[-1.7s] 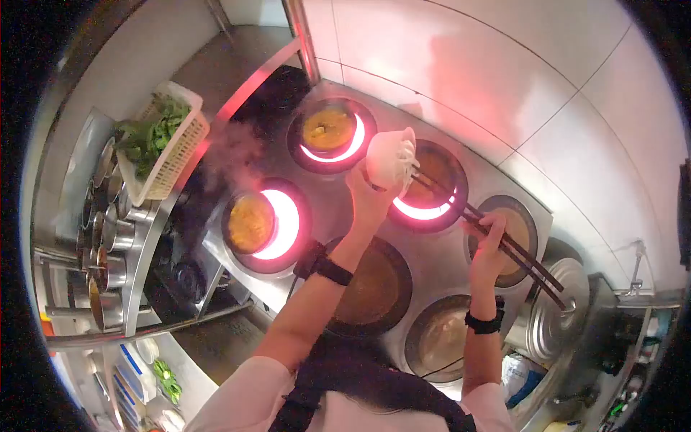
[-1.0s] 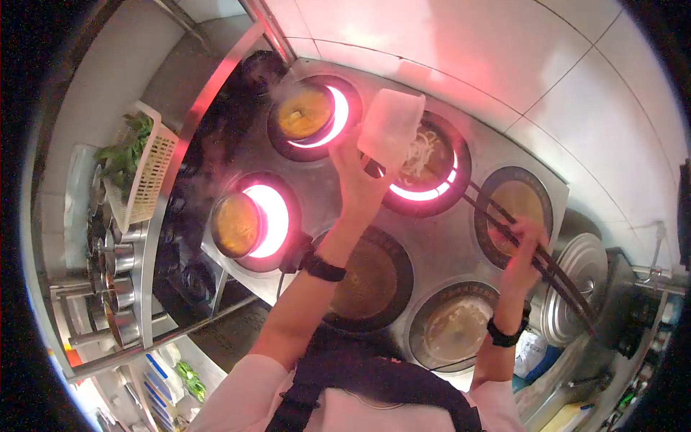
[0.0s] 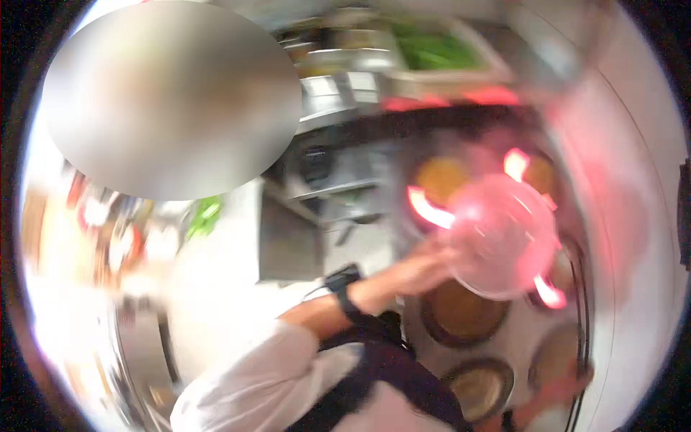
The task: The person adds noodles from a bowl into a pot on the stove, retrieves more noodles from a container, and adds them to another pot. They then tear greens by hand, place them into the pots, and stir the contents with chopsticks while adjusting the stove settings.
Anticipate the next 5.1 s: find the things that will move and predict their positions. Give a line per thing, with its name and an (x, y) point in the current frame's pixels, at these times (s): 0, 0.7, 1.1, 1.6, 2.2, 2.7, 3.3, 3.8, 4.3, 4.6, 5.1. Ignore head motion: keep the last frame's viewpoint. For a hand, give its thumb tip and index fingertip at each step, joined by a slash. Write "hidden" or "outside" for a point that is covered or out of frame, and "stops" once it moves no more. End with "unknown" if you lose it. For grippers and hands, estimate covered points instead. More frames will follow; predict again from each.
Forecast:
long dark chopsticks: (583, 346) (219, 256) (205, 247) (269, 282) (591, 285) (585, 220) (581, 219) (572, 285) (297, 266) (224, 253) (182, 248)
clear plastic bowl: (501, 235) (188, 249) stops
clear plastic bowl: hidden (164, 245) (165, 244) (145, 233) (478, 127) (539, 135) (551, 130) (525, 135) (222, 218) (160, 244) (169, 257)
portion of thick white noodles: hidden (164, 245) (165, 244) (146, 234) (471, 128) (546, 147) (553, 158) hidden hidden hidden hidden
left hand: (446, 250)/(462, 228) (203, 261)/(206, 263) (172, 254)/(175, 253) (144, 254)/(138, 242) (454, 130)/(454, 127) (541, 150)/(525, 126) (543, 148)/(542, 119) (492, 146)/(497, 140) (213, 241)/(222, 230) (159, 260)/(163, 256) (158, 257)/(166, 263)
right hand: (591, 366)/(587, 356) (202, 252)/(212, 252) (201, 255)/(206, 256) (274, 288)/(279, 281) (615, 317)/(604, 303) (591, 210)/(580, 209) (586, 207)/(576, 206) (578, 266)/(573, 258) (312, 285)/(315, 274) (217, 256)/(221, 253) (171, 248)/(176, 249)

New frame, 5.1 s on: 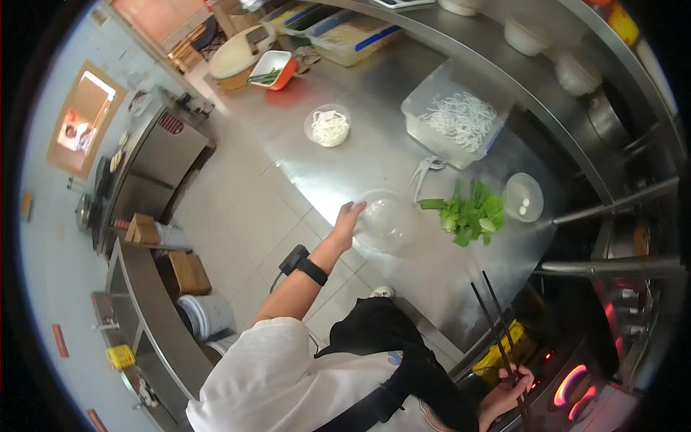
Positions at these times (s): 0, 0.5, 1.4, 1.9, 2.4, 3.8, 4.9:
long dark chopsticks: (504, 340) (502, 334) (488, 268) stops
clear plastic bowl: (395, 230) (395, 230) (395, 230) (406, 234) (464, 417) hidden hidden
clear plastic bowl: (385, 220) (415, 211) (415, 234) (405, 233) (464, 411) hidden hidden
plastic bowl of thick white noodles: (328, 126) (328, 126) (329, 126) (336, 120) (475, 306) outside (373, 186)
left hand: (367, 202)/(354, 203) (381, 206)/(382, 189) (336, 140)/(342, 152) (333, 132)/(341, 137) (456, 319)/(463, 310) outside (366, 202)/(375, 204)
right hand: (527, 375)/(520, 368) (510, 336)/(508, 331) (456, 239)/(452, 243) (424, 250)/(425, 239) (449, 428)/(455, 424) outside outside

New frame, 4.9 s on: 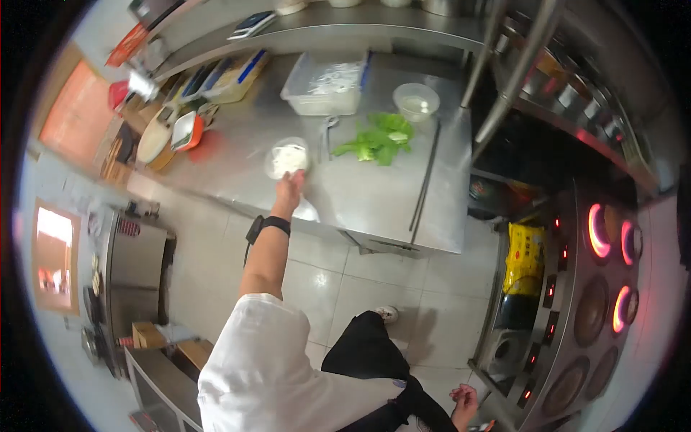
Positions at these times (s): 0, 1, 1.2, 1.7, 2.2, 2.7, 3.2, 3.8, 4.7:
plastic bowl of thick white noodles: (288, 160) hidden hidden hidden hidden hidden hidden hidden (271, 125)
left hand: (287, 172)/(296, 171) outside outside outside outside outside unknown
right hand: (457, 395)/(457, 390) outside outside unknown

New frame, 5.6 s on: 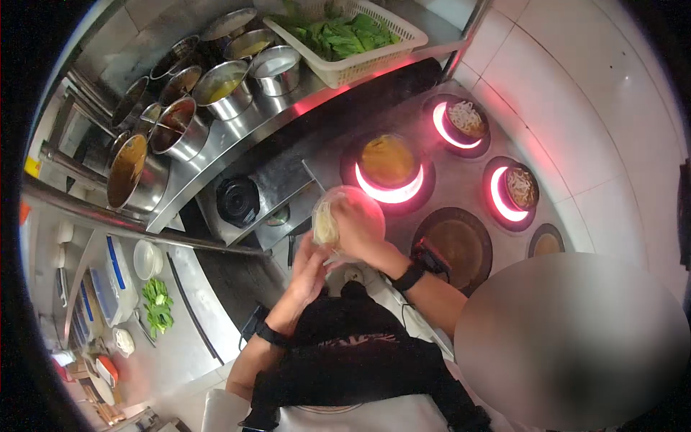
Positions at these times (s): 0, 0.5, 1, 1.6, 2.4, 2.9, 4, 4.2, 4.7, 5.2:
long dark chopsticks: (193, 309) (193, 309) (193, 309) (193, 309) (193, 309) (193, 312) (444, 183) (464, 184) (468, 205) (445, 168)
clear plastic bowl: (349, 221) (347, 155) (336, 139) (364, 123) (255, 214) (180, 335) stops
portion of thin pale noodles: (327, 224) (351, 138) (380, 142) (385, 149) (339, 175) hidden (379, 158) (373, 155) (379, 156) (378, 157)
left hand: (327, 245)/(325, 228) (327, 173)/(325, 158) (334, 157)/(316, 141) (362, 148)/(341, 112) (197, 268)/(209, 238) (177, 392)/(182, 383) (341, 273)/(340, 256) (372, 265)/(370, 246) (374, 269)/(375, 253) (374, 269)/(377, 254)
right hand: (329, 236)/(332, 205) (359, 145)/(364, 124) (392, 143)/(401, 125) (406, 152)/(404, 147) (312, 217)/(310, 208) (190, 326)/(188, 325) (435, 172)/(428, 178) (472, 167)/(461, 172) (470, 193)/(459, 195) (430, 150)/(423, 159)

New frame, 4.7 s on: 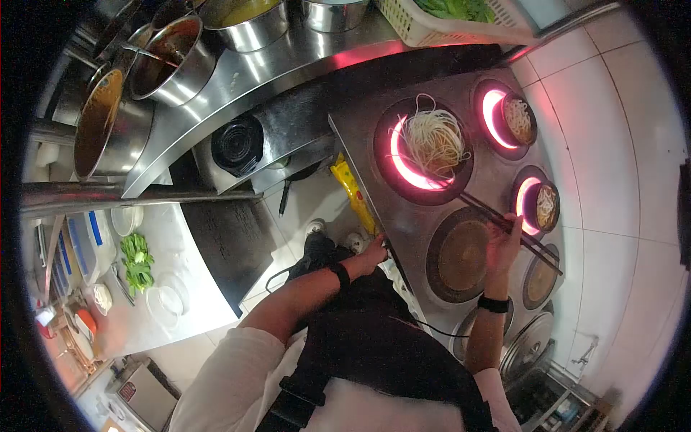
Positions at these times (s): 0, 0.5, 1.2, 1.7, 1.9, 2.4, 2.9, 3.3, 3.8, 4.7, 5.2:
long dark chopsticks: (510, 228) (504, 184) (538, 206) (505, 130) (537, 146) (516, 176) (517, 169) (537, 183) (557, 198) (547, 148) (554, 193)
left hand: (385, 254)/(388, 235) (386, 255)/(390, 237) (369, 234)/(368, 222) (349, 241)/(357, 230) (332, 240)/(341, 226) (326, 248)/(333, 236) (325, 247)/(334, 235) (328, 250)/(334, 236) (331, 249)/(340, 237) (322, 250)/(331, 237) (325, 247)/(332, 236)
right hand: (520, 220)/(508, 217) (502, 166)/(490, 170) (534, 186)/(524, 185) (470, 119)/(466, 122) (503, 128)/(497, 134) (510, 157)/(500, 160) (498, 144)/(489, 150) (519, 158)/(510, 163) (539, 174)/(524, 183) (511, 134)/(510, 123) (528, 171)/(518, 176)

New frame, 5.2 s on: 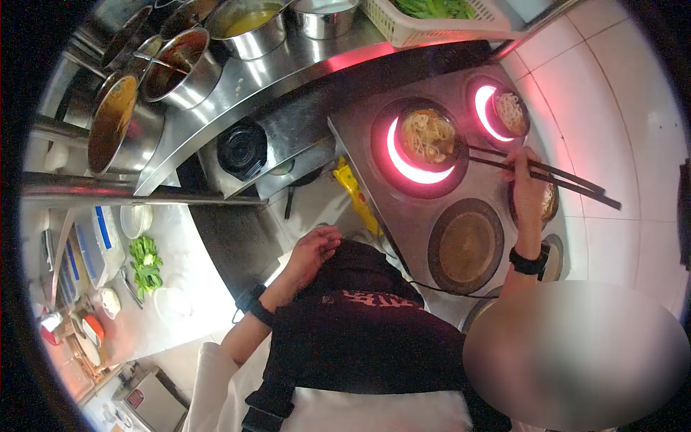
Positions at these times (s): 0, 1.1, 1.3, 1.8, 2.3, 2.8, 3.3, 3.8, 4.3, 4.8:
long dark chopsticks: (545, 174) hidden hidden hidden hidden hidden (467, 237) (467, 237) (467, 237) hidden
clear plastic bowl: (171, 306) (171, 306) (171, 306) (162, 311) (152, 321) stops
bunch of leafy greens: (144, 254) (144, 254) (144, 254) (144, 254) (151, 261) (172, 265) (536, 230) (544, 196) hidden hidden
left hand: (327, 238)/(334, 228) (193, 292)/(191, 282) (156, 301)/(154, 298) (154, 332)/(151, 327) (151, 346)/(147, 349) (162, 292)/(154, 282) (247, 299)/(248, 288) (283, 275)/(285, 266) (203, 286)/(197, 272) (143, 293)/(142, 288)
right hand: (515, 152)/(506, 158) (474, 246)/(475, 234) (399, 285)/(403, 270) (152, 277)/(139, 273) (152, 269)/(147, 261) (157, 253)/(153, 248) (557, 221)/(551, 215) (566, 192)/(569, 191) (260, 288)/(259, 284) (150, 284)/(141, 264)

